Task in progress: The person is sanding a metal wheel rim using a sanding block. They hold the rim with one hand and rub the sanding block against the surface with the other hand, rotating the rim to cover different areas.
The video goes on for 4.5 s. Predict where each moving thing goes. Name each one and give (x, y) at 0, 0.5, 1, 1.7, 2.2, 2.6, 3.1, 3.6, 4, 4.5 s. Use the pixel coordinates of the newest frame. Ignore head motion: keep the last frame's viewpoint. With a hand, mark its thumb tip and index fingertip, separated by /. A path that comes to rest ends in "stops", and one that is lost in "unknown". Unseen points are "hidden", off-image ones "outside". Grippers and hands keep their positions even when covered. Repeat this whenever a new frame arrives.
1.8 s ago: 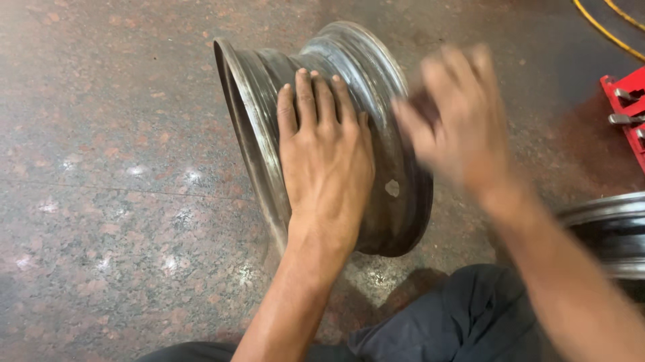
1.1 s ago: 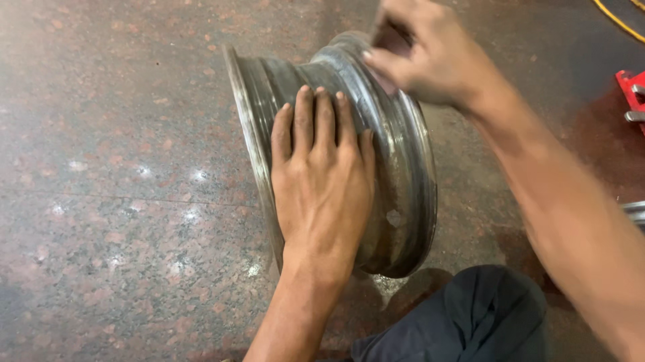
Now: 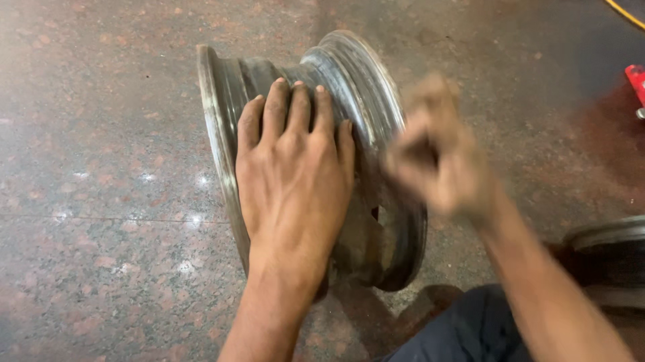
steel wheel rim: (314, 169) (313, 166) (311, 163) (302, 160) (300, 157) (306, 160) (300, 142) (316, 156) (324, 165) (320, 168)
folded maroon sandpaper: (413, 161) (406, 167) (413, 153) (419, 156) (428, 146) (416, 112) (365, 37) (404, 102) (392, 75) (390, 99)
left hand: (344, 120)/(315, 94) (339, 118)/(312, 93) (334, 124)/(309, 94) (318, 138)/(301, 110) (318, 157)/(307, 118) (328, 156)/(311, 126) (319, 159)/(309, 132) (319, 148)/(305, 122) (319, 133)/(311, 122) (315, 132)/(307, 125)
right hand: (389, 162)/(400, 154) (380, 175)/(393, 164) (383, 152)/(402, 138) (395, 134)/(418, 130) (397, 126)/(418, 124) (383, 118)/(399, 106) (346, 56)/(356, 45) (377, 113)/(391, 108) (374, 81)/(385, 74) (368, 105)/(378, 92)

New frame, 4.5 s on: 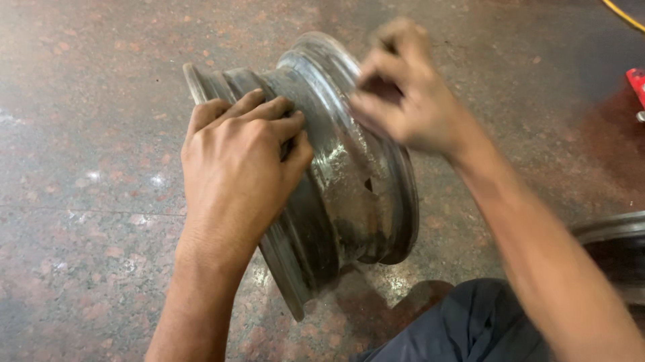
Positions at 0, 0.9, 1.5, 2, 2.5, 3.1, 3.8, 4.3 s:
steel wheel rim: (307, 166) (318, 150) (314, 149) (312, 155) (309, 151) (305, 148) stops
folded maroon sandpaper: (377, 101) (346, 196) (319, 140) (320, 136) (335, 173) (333, 156) (316, 114) (330, 159)
left hand: (302, 132)/(296, 125) (282, 127)/(264, 95) (264, 105)/(259, 82) (267, 106)/(261, 85) (264, 102)/(259, 82) (264, 103)/(259, 82) (263, 102)/(260, 82) (255, 99)/(255, 78)
right hand: (356, 106)/(366, 94) (349, 214)/(356, 185) (330, 163)/(329, 146) (328, 155)/(331, 136) (334, 185)/(334, 159) (321, 202)/(340, 155) (305, 177)/(325, 113) (324, 201)/(333, 146)

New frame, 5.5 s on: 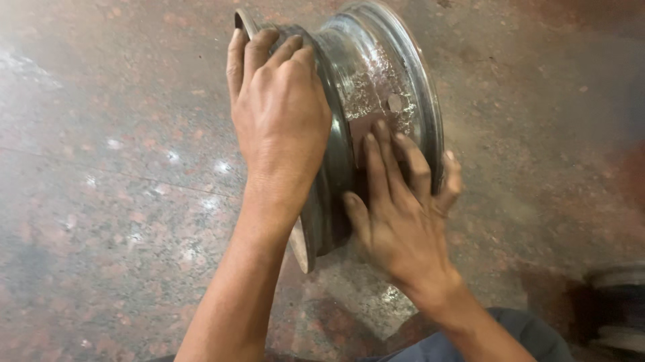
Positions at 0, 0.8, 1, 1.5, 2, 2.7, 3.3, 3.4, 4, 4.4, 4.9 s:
steel wheel rim: (340, 125) (343, 125) (341, 128) (340, 127) (335, 111) (332, 103) (335, 114) (337, 109) (331, 118) (326, 113) (331, 111)
folded maroon sandpaper: (368, 136) (369, 125) (362, 115) (373, 143) (345, 75) (344, 67) (353, 107) (355, 100) (373, 139) (412, 143) (396, 79)
left hand: (305, 63)/(308, 54) (308, 65)/(311, 60) (309, 71)/(310, 61) (317, 95)/(315, 74) (299, 110)/(304, 64) (312, 118)/(314, 80) (313, 131)/(306, 78) (313, 136)/(310, 82) (325, 156)/(316, 96) (350, 132)/(321, 104) (354, 130)/(326, 111)
right hand: (349, 188)/(373, 131) (355, 175)/(370, 123) (356, 162)/(365, 116) (353, 193)/(366, 148) (352, 119)/(344, 82) (350, 107)/(347, 77) (354, 152)/(359, 108) (350, 157)/(357, 112) (389, 168)/(389, 130) (412, 153)/(423, 126) (393, 97)/(405, 85)

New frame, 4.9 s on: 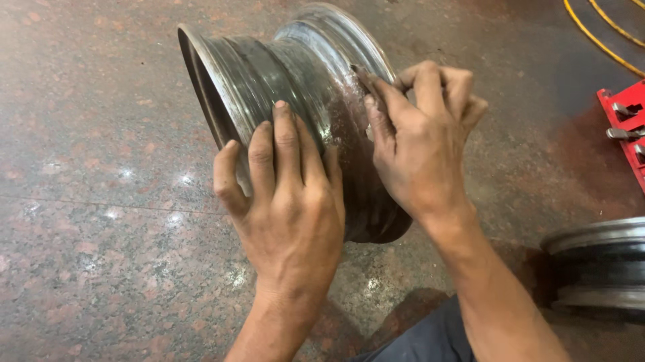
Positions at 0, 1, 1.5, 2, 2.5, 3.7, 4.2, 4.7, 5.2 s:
steel wheel rim: (300, 131) (302, 142) (302, 145) (302, 141) (290, 138) (299, 135) (293, 128) (290, 131) (293, 126)
folded maroon sandpaper: (369, 90) (355, 75) (379, 117) (375, 102) (366, 99) (380, 151) (344, 127) (348, 147) (333, 100)
left hand: (328, 151)/(296, 132) (334, 155)/(296, 120) (337, 155)/(294, 112) (341, 147)/(299, 111) (330, 145)/(293, 107) (288, 138)/(280, 95) (285, 149)/(283, 100) (290, 159)/(291, 108) (291, 158)/(292, 110)
right hand: (367, 110)/(378, 96) (358, 97)/(363, 86) (377, 124)/(380, 110) (376, 118)/(375, 97) (366, 116)/(366, 91) (380, 166)/(384, 139) (347, 155)/(350, 135) (347, 159)/(348, 140) (340, 134)/(342, 115)

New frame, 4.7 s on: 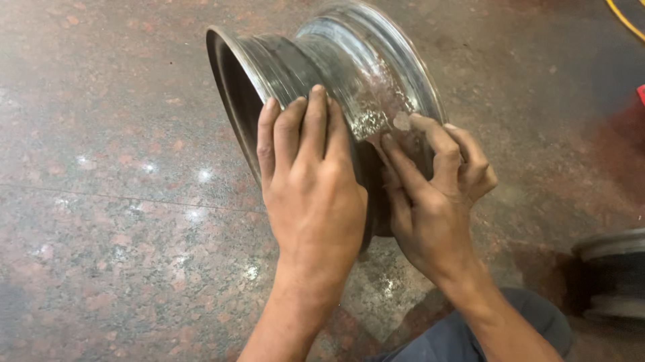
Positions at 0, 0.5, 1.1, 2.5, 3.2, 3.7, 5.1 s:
folded maroon sandpaper: (381, 145) (369, 97) (368, 96) (403, 125) (405, 117) (386, 89) (400, 124)
left hand: (325, 153)/(330, 104) (326, 152)/(330, 106) (332, 155)/(331, 105) (342, 147)/(339, 105) (344, 150)/(342, 108) (345, 151)/(343, 111) (347, 158)/(339, 112)
right hand: (379, 157)/(381, 137) (373, 131)/(376, 113) (369, 121)/(373, 101) (388, 113)/(414, 131) (388, 104)/(416, 122) (382, 95)/(406, 111) (384, 114)/(408, 123)

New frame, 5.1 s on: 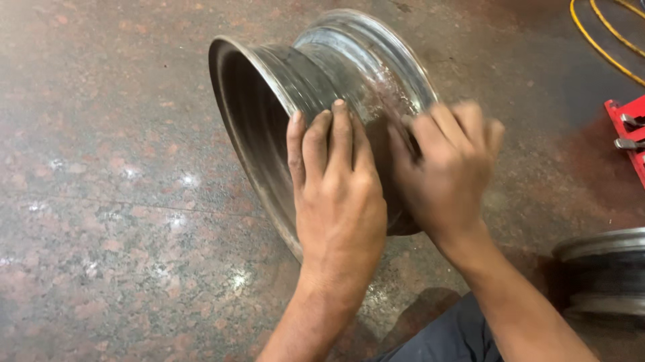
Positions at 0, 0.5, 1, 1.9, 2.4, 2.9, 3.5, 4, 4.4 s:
folded maroon sandpaper: (405, 135) (405, 147) (414, 140) (413, 131) (424, 153) (384, 55) (413, 159) (380, 88) (381, 113)
left hand: (356, 168)/(350, 122) (353, 158)/(346, 118) (355, 153)/(351, 122) (356, 147)/(339, 111) (355, 143)/(344, 111) (359, 157)/(359, 120) (357, 148)/(353, 109) (358, 151)/(350, 113) (353, 152)/(350, 110)
right hand: (389, 124)/(413, 135) (393, 140)/(411, 154) (397, 138)/(418, 148) (414, 142)/(420, 145) (411, 140)/(432, 159) (380, 63)/(398, 60) (393, 136)/(416, 154) (376, 106)/(386, 110) (383, 126)/(386, 123)

